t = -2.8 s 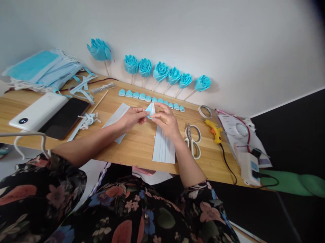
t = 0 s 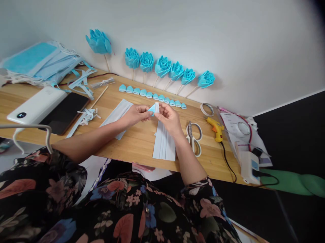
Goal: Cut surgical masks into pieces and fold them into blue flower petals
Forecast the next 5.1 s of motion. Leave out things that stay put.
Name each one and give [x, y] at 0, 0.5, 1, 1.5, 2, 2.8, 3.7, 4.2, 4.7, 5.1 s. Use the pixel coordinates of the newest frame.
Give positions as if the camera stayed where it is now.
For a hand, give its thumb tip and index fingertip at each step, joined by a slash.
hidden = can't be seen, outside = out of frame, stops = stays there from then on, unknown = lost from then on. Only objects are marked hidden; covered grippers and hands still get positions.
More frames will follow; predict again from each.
small folded blue mask piece: [154, 109] [152, 106] [152, 106] [152, 107] [152, 107] [154, 110] [155, 111] [155, 120] [153, 116] [154, 113]
left hand: [154, 113]/[149, 118] [152, 109]/[147, 113] [153, 110]/[145, 115] [153, 110]/[146, 115] [153, 112]/[146, 117] [154, 114]/[148, 119] [155, 115]/[149, 120] [155, 121]/[147, 124] [155, 117]/[147, 121] [155, 116]/[148, 120]
right hand: [154, 112]/[155, 104] [156, 116]/[155, 103] [155, 114]/[153, 115] [154, 116]/[153, 110] [154, 115]/[153, 115] [155, 114]/[155, 103] [155, 114]/[152, 107] [153, 114]/[154, 114] [157, 112]/[152, 111] [160, 110]/[155, 103]

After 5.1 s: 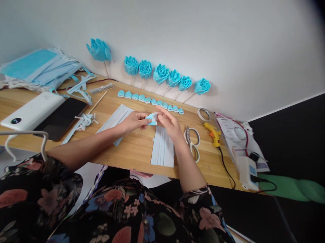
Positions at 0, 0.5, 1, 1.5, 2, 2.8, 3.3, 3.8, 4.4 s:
right hand: [158, 116]/[153, 108] [153, 119]/[153, 119] [156, 118]/[150, 118] [156, 119]/[149, 117] [154, 118]/[154, 111] [154, 118]/[153, 110] [154, 118]/[153, 120] stops

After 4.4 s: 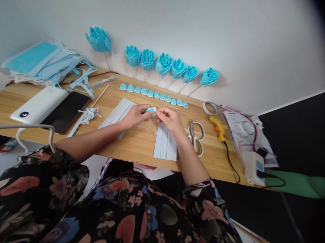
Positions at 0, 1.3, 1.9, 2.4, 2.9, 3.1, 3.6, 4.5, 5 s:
right hand: [155, 111]/[156, 115] [158, 112]/[158, 115] [159, 107]/[157, 114] [159, 108]/[159, 112] [157, 111]/[157, 113] [157, 112]/[158, 114] [161, 106]/[158, 110] [158, 112]/[158, 115] [157, 112]/[158, 115]

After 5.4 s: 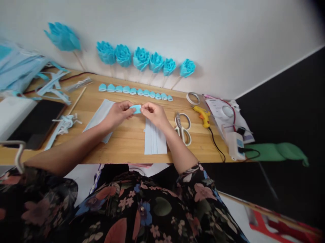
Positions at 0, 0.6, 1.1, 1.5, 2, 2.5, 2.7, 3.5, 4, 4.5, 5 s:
small folded blue mask piece: [136, 109] [136, 107] [138, 106] [136, 108] [142, 113] [147, 118] [147, 118] [146, 116] [146, 116] [145, 107] [147, 110]
left hand: [138, 110]/[134, 111] [137, 110]/[134, 110] [139, 112]/[136, 111] [139, 112]/[136, 112] [143, 116]/[139, 117] [146, 121]/[142, 121] [146, 120]/[141, 121] [145, 118]/[142, 120] [144, 120]/[142, 121] [144, 116]/[142, 118] [143, 115]/[138, 118]
right hand: [142, 107]/[143, 111] [184, 119]/[182, 118] [182, 119]/[179, 119] [183, 118]/[181, 119] [182, 118]/[180, 119] [152, 118]/[147, 117] [150, 119]/[145, 118] [149, 121]/[143, 122] [146, 119]/[142, 109] [145, 112]/[144, 102] [146, 111]/[145, 103]

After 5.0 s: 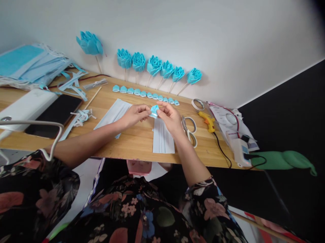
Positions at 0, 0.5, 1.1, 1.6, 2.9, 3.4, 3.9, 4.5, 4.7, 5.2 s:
small folded blue mask piece: [154, 111] [151, 111] [151, 115] [180, 153] [155, 113] [154, 113] [156, 117] stops
right hand: [157, 110]/[155, 103] [188, 119]/[186, 116] [195, 129]/[192, 128] [194, 136]/[192, 134] [183, 122]/[180, 123] [186, 121]/[183, 121] [172, 117]/[167, 115] [163, 119]/[159, 117] stops

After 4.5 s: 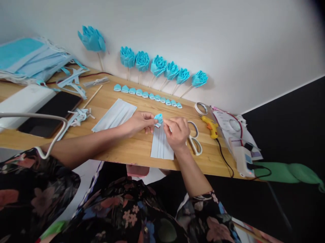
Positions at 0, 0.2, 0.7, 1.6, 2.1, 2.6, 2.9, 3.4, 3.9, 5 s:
white-handled scissors: [192, 141] [192, 141] [192, 141] [192, 141] [192, 141] [192, 141] [192, 141] [192, 141] [192, 141] [254, 156]
left hand: [162, 122]/[156, 125] [163, 122]/[156, 125] [161, 123]/[156, 125] [157, 120]/[157, 124] [161, 122]/[159, 125] [161, 121]/[158, 125] [158, 119]/[157, 123] [160, 122]/[156, 124] [162, 125]/[155, 125] [185, 133]/[186, 134]
right hand: [165, 123]/[161, 120] [165, 123]/[161, 121] [164, 123]/[160, 122] [169, 122]/[165, 120] [165, 123]/[162, 123] [162, 124]/[157, 123] [167, 122]/[162, 115] [161, 122]/[161, 110] [161, 123]/[159, 112] [243, 150]/[232, 140]

